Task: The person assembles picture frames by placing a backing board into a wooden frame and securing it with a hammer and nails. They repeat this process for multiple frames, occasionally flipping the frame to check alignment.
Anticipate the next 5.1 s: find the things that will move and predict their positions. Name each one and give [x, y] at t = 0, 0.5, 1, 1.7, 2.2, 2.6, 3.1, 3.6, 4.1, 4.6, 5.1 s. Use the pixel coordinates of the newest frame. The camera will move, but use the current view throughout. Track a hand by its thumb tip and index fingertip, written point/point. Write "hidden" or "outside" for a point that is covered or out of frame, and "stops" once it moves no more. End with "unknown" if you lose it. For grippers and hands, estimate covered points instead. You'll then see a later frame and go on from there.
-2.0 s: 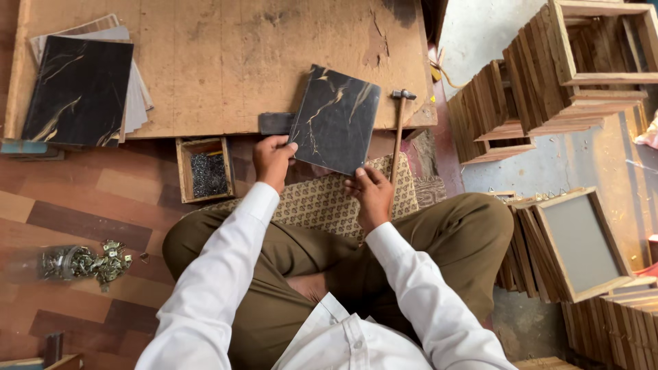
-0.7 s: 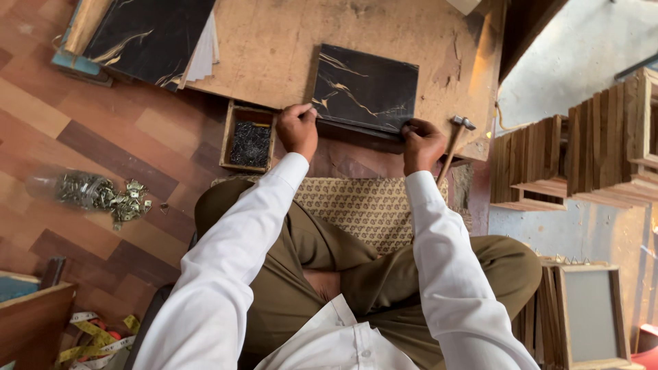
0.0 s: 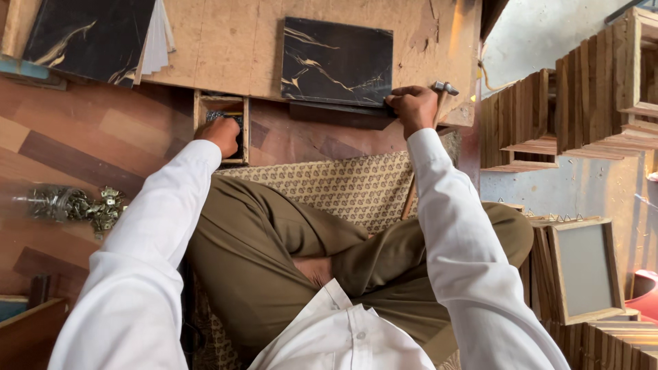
wooden frame with black marbled backing: [337, 63] [339, 64] [340, 65] [341, 59] [341, 59] [341, 59] [341, 59] [341, 59] [341, 59] [342, 62] [360, 54]
small wooden-handled hammer: [434, 123] [434, 123] [434, 123] [434, 123] [431, 142] [402, 140] [397, 144] [410, 128] [398, 134] [389, 145] [368, 140]
left hand: [228, 141]/[234, 138] [238, 132]/[240, 128] [250, 116]/[254, 114] [382, 94]/[384, 92] [388, 101]/[388, 98] [379, 98]/[382, 96] [374, 94]/[377, 95] [364, 90]/[375, 77] [361, 91]/[371, 77] [307, 106]/[304, 83] [291, 103]/[290, 96]
right hand: [389, 95]/[392, 90] [393, 98]/[398, 93] [396, 99]/[401, 94] [421, 101]/[428, 97] [431, 158]/[420, 158] [407, 180]/[409, 173] [405, 180]/[408, 171] [404, 175]/[410, 163] [397, 175]/[401, 168] [392, 183]/[394, 179] [376, 181]/[380, 172]

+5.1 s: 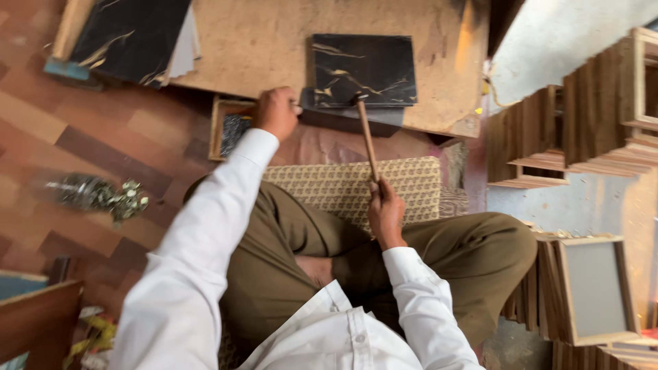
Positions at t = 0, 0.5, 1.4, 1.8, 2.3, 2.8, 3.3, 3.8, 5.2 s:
wooden frame with black marbled backing: [364, 70] [364, 70] [364, 70] [364, 70] [364, 70] [364, 70] [364, 70] [364, 70] [340, 64]
small wooden-handled hammer: [369, 147] [367, 144] [368, 145] [367, 144] [367, 141] [358, 135] [360, 129] [357, 136] [420, 145]
left hand: [296, 106]/[295, 99] [236, 141]/[243, 140] [267, 103]/[275, 100] [326, 93]/[329, 92] [332, 95]/[333, 92] [331, 96]/[331, 93] [314, 92]/[324, 81] [313, 89]/[322, 77] [342, 112]/[345, 124]
right hand: [373, 183]/[378, 175] [367, 182]/[368, 174] [369, 182]/[374, 174] [369, 181]/[373, 172] [370, 177]/[376, 169] [365, 174]/[370, 161] [368, 170]/[371, 159] [368, 169]/[371, 157] [403, 172]/[400, 173]

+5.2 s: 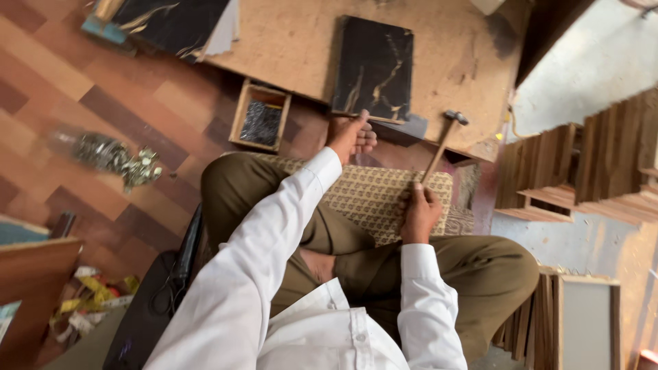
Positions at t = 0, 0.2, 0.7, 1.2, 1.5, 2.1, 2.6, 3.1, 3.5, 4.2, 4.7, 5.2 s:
wooden frame with black marbled backing: [373, 70] [367, 64] [367, 64] [367, 64] [367, 64] [369, 54] [367, 60] [370, 62] [369, 63] [370, 66] [370, 64] [373, 53]
small metal hanger clip: hidden hidden hidden [162, 147] [353, 148] [381, 116] [368, 110] [365, 111] [369, 111] [365, 114] [367, 110] hidden
left hand: [368, 116]/[369, 129] [358, 144]/[358, 143] [148, 183]/[144, 168] [160, 138]/[159, 137] [348, 140]/[350, 139] [345, 95]/[343, 100] [356, 104]/[359, 102] [358, 107]/[360, 104] [358, 106]/[361, 105] [360, 106]/[362, 107] [359, 105]/[362, 103] [350, 102]/[344, 105]
right hand: [417, 184]/[414, 185] [416, 184]/[429, 183] [370, 180]/[373, 172] [364, 179]/[366, 173] [357, 152]/[359, 143] [384, 119]/[381, 119] [375, 112]/[371, 112] [375, 111]/[371, 111] [374, 112]/[369, 114] [374, 111]/[370, 112] [377, 111]/[372, 113] [402, 180]/[418, 168]

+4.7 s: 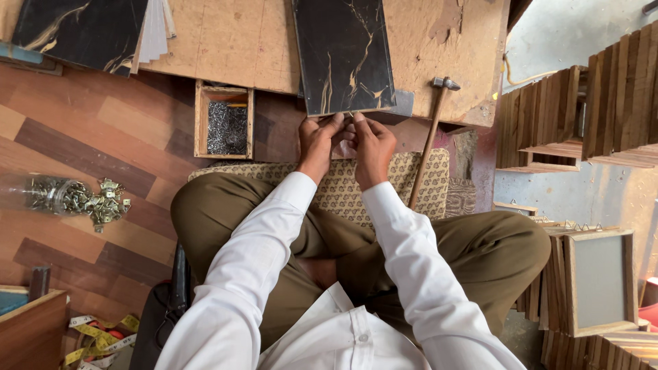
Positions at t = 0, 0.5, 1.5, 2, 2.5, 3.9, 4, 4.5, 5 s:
wooden frame with black marbled backing: [343, 53] [344, 36] stops
small wooden-handled hammer: [429, 141] [422, 145] [422, 149] [424, 152] [427, 146] [374, 142] [388, 133] [370, 142] [429, 165]
left hand: [339, 113]/[342, 109] [328, 109]/[321, 113] [236, 116]/[241, 117] [346, 88]/[352, 90] [349, 86]/[349, 87] [327, 83]/[334, 72] [326, 82]/[334, 71] [326, 84]/[335, 74] [349, 97]/[349, 103]
right hand: [360, 115]/[354, 117] [400, 185]/[415, 168] [404, 180]/[411, 172] [403, 180]/[409, 173] [419, 170]/[405, 171] [391, 179]/[395, 168] [397, 178]/[404, 165] [390, 183]/[394, 176] [419, 182]/[414, 179]

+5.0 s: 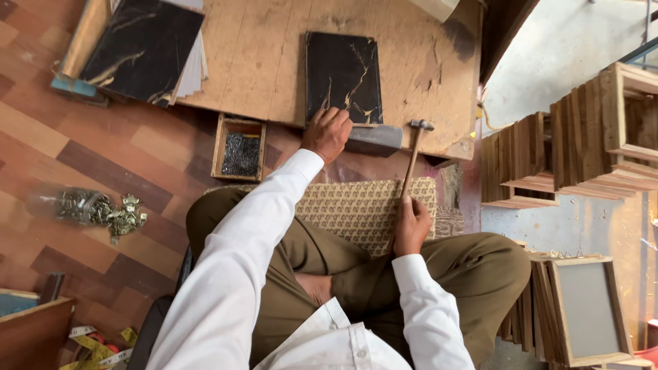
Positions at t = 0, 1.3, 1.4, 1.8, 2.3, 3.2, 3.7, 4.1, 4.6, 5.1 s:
wooden frame with black marbled backing: [343, 79] [364, 56] [358, 62] [347, 83] [352, 92] stops
small wooden-handled hammer: [410, 170] [353, 168] [353, 168] [353, 168] [420, 192] [426, 175] [393, 161] [386, 155] stops
left hand: [346, 121]/[346, 126] [237, 161]/[242, 160] [238, 160]/[244, 158] [240, 160]/[245, 159] [279, 136]/[282, 131] [355, 122]/[357, 122] [354, 125]/[356, 124] [350, 125]/[353, 123] [342, 117]/[349, 107] [340, 121]/[347, 110]
right hand: [407, 197]/[403, 196] [402, 100]/[402, 94] [388, 102]/[396, 86] [369, 140]/[382, 118] [395, 215]/[411, 203] [400, 204]/[398, 202] [390, 205]/[392, 200] [392, 204]/[397, 193] [394, 199]/[399, 188] [391, 202]/[397, 194]

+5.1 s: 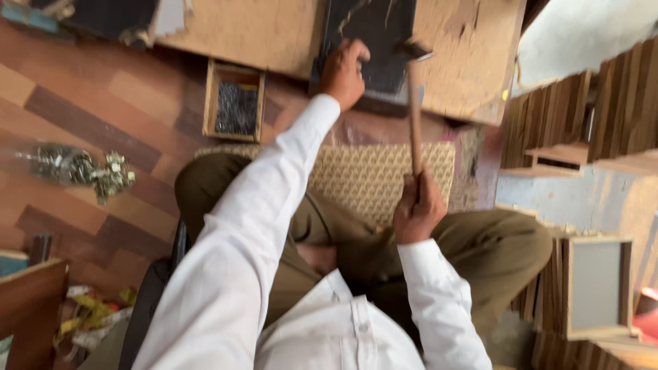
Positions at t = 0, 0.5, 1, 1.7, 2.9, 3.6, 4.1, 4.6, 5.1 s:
wooden frame with black marbled backing: [368, 39] [369, 30] [470, 59] outside hidden hidden hidden hidden hidden
small wooden-handled hammer: [415, 123] [428, 143] [418, 151] [418, 151] [418, 151] [418, 151] [411, 143] [422, 131] [408, 146]
empty wooden frame: outside outside hidden hidden outside [353, 39] [354, 44] stops
black marbled backing board: [95, 12] [95, 12] [95, 12] [95, 12] [95, 12] [95, 12] outside outside [359, 13]
left hand: [353, 74]/[364, 60] [365, 85]/[370, 81] [427, 103]/[434, 85] [429, 188]/[442, 183] [267, 80]/[264, 73] [219, 45]/[214, 37] [134, 23]/[125, 39] [129, 19]/[128, 21] [286, 70]/[282, 50]
right hand: [409, 175]/[417, 165] [411, 174]/[401, 175] [499, 198]/[479, 175] outside outside [286, 83]/[303, 75] [398, 144]/[418, 128] [411, 162]/[418, 149] [412, 162]/[422, 155]

